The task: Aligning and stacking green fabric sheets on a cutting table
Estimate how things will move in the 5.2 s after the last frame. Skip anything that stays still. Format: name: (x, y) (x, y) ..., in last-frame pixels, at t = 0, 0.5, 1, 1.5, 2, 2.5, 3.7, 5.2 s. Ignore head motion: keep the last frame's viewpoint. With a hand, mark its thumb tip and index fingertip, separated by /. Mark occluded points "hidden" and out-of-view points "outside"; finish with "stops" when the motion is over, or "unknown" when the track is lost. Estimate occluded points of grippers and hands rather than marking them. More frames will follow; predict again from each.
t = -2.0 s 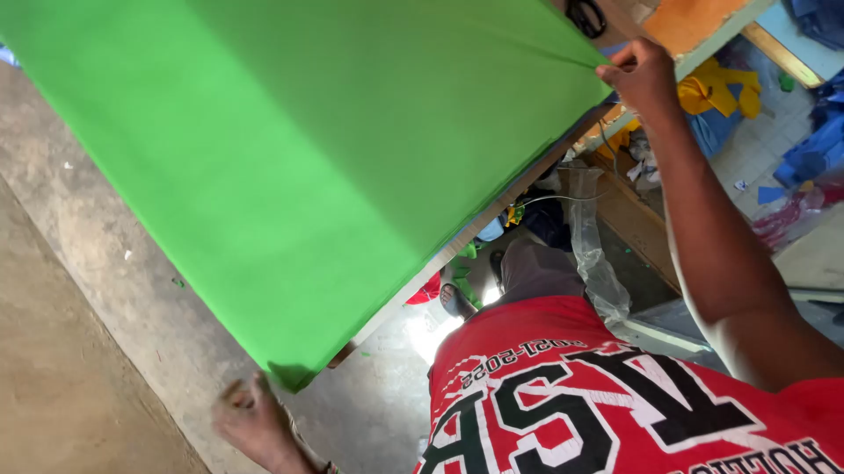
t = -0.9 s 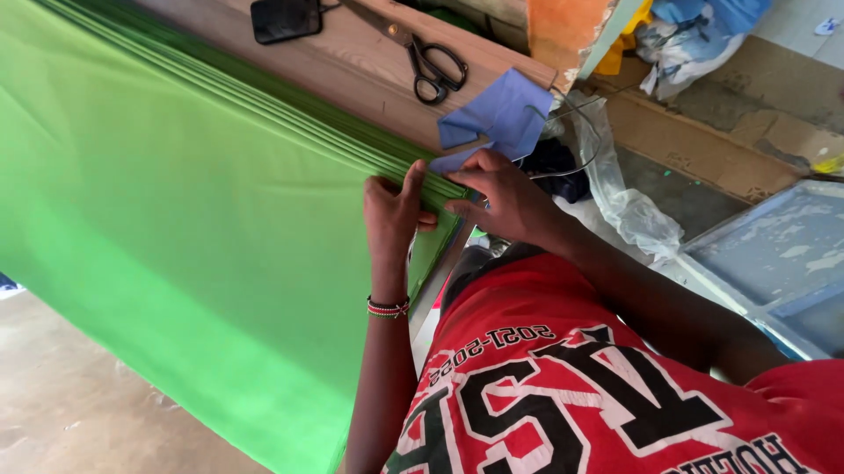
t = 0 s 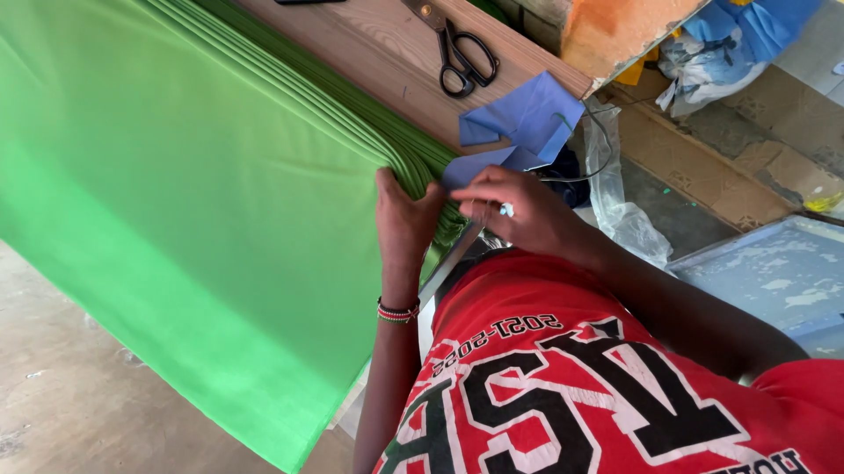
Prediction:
green fabric sheet: (191, 198) (197, 212) (201, 237) (207, 244) (208, 247) (209, 248) (206, 237) (205, 248)
left hand: (433, 183)/(403, 183) (418, 201)/(402, 227) (419, 198)/(401, 230) (419, 200)/(402, 231) (417, 199)/(399, 231) (416, 200)/(401, 230) (417, 202)/(406, 224) (515, 197)/(504, 179)
right hand: (463, 208)/(454, 200) (439, 196)/(435, 196) (436, 193)/(436, 190) (430, 201)/(430, 198) (441, 200)/(434, 197) (437, 197)/(432, 193) (437, 197)/(431, 199) (341, 224)/(321, 201)

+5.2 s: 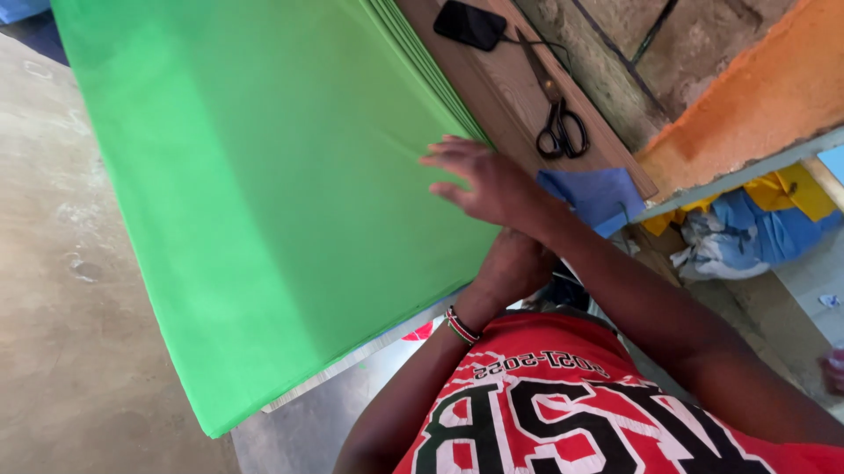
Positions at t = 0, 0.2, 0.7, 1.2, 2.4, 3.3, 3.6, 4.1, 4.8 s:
green fabric sheet: (270, 171) (264, 174) (257, 151) (265, 150) outside stops
left hand: (567, 245)/(561, 229) (564, 250)/(549, 227) (419, 67)/(394, 68) (461, 54)/(432, 36) (297, 323)/(258, 332) (294, 380)/(291, 353) (325, 462)/(339, 467) outside/(249, 460) outside/(106, 454)
right hand: (431, 188)/(423, 163) (440, 171)/(438, 131) (481, 166)/(466, 133) (486, 172)/(468, 140) (491, 178)/(478, 145) (366, 401)/(365, 364) (354, 467)/(357, 452) outside (157, 398)/(177, 388)

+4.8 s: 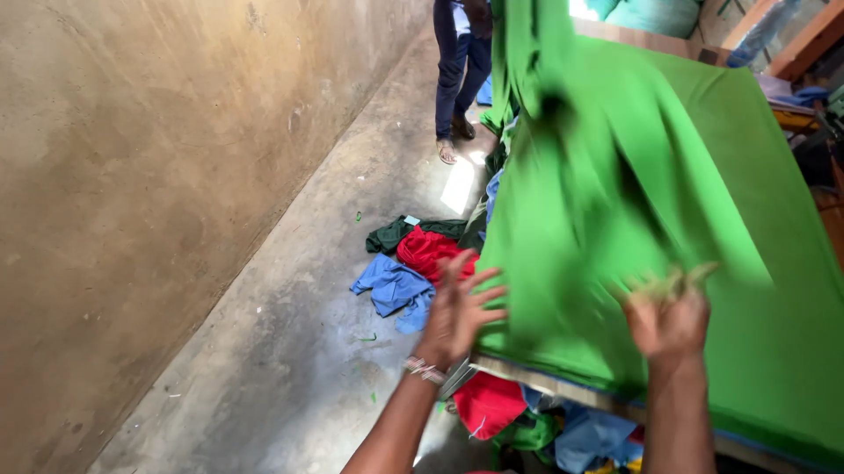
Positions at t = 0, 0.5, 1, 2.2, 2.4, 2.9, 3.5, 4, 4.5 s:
green fabric sheet: (600, 171) (470, 213) (387, 271) (397, 249) (418, 261) (438, 245) (455, 219) (452, 217) (435, 225)
left hand: (446, 267)/(474, 249) (432, 338)/(412, 307) (398, 395)/(401, 382) (285, 314)/(287, 305) (326, 317)/(326, 310) (398, 298)/(396, 290) (425, 338)/(436, 320) (310, 321)/(314, 313) (423, 356)/(423, 364)
right hand: (719, 270)/(672, 274) (522, 330)/(523, 320) (441, 419)/(446, 411) (456, 448)/(452, 415) (441, 446)/(438, 413) (420, 424)/(434, 432) (472, 367)/(478, 374) (605, 374)/(614, 360) (436, 386)/(437, 386)

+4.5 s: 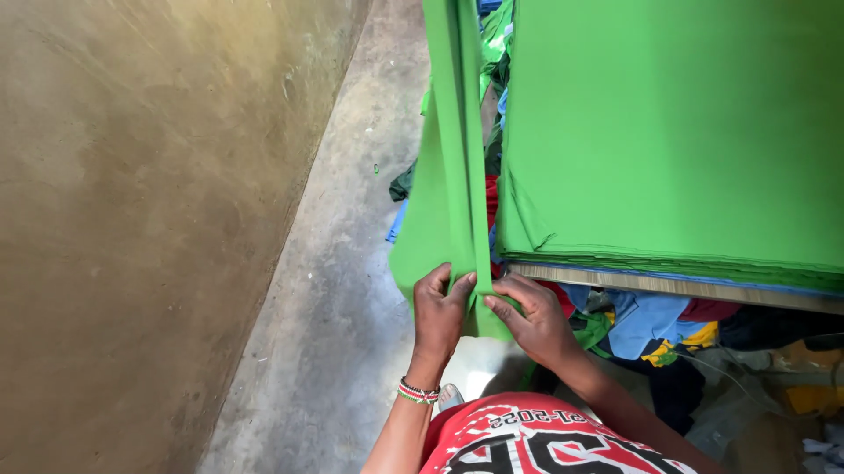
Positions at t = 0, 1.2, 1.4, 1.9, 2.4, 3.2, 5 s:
green fabric sheet: (451, 151) (431, 219) (423, 233) (418, 238) (434, 220) (431, 205) (379, 87)
left hand: (467, 277)/(468, 283) (441, 335)/(450, 338) (435, 338)/(447, 345) (430, 344)/(446, 341) (420, 346)/(437, 332) (426, 348)/(428, 369) unknown
right hand: (483, 298)/(485, 298) (455, 354)/(451, 350) (456, 357)/(448, 350) (447, 355)/(438, 353) (436, 355)/(432, 366) (421, 378)/(436, 393) (699, 210)/(703, 208)

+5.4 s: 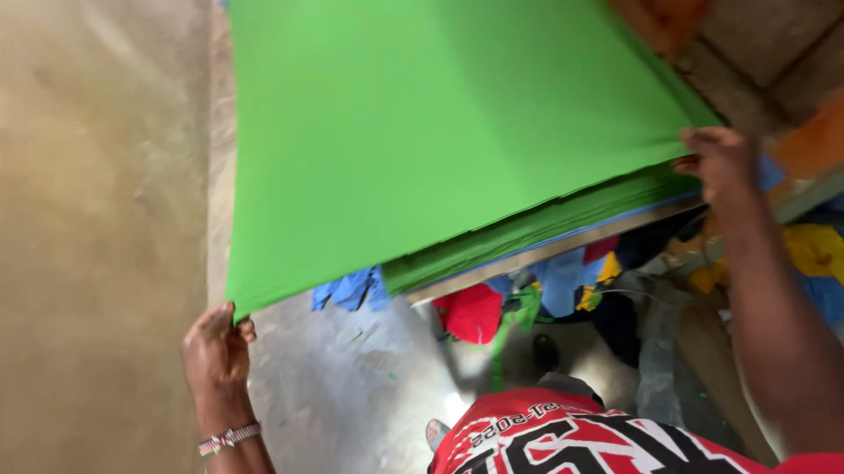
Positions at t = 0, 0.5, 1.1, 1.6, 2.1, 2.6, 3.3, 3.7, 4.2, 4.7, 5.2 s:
green fabric sheet: (429, 112) (499, 71) (496, 85) (489, 105) (492, 118) (493, 120) (496, 130) (490, 118) (506, 88) (523, 77) (514, 71)
left hand: (233, 307)/(233, 320) (371, 233)/(374, 236) (372, 255)/(370, 256) (379, 271)/(377, 273) (381, 275)/(380, 279) (379, 280)/(376, 284) (387, 237)/(368, 231) (453, 211)/(423, 190) (463, 204)/(431, 186) (455, 203)/(426, 184) (577, 125)/(549, 102)
right hand: (686, 133)/(690, 133) (698, 123)/(702, 127) (714, 129)/(724, 129) (722, 145)/(734, 148) (725, 150)/(738, 148) (727, 153)/(740, 151) (729, 152)/(742, 153) (730, 147)/(741, 147) (640, 87)/(655, 62) (635, 59)/(651, 34) (642, 57)/(651, 36)

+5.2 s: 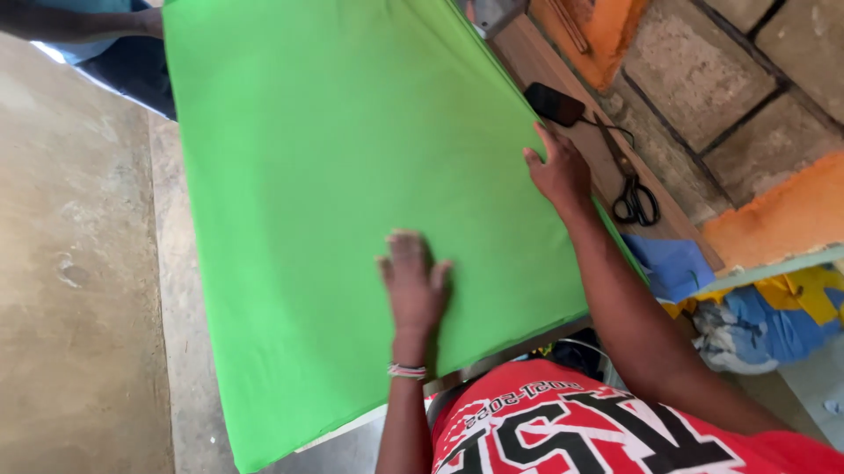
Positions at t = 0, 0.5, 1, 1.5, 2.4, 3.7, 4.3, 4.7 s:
green fabric sheet: (363, 198) (347, 198) (347, 198) (347, 198) (361, 140) (358, 202) stops
left hand: (442, 261)/(407, 233) (455, 260)/(419, 230) (446, 263)/(412, 233) (459, 264)/(425, 232) (554, 85)/(510, 75) (531, 279)/(551, 275) (525, 408)/(546, 395) (496, 401)/(523, 405)
right hand: (527, 153)/(537, 124) (455, 232)/(458, 208) (473, 252)/(490, 218) (519, 258)/(529, 229) (536, 265)/(526, 246) (519, 364)/(531, 392) (501, 345)/(503, 373) (473, 364)/(493, 393)

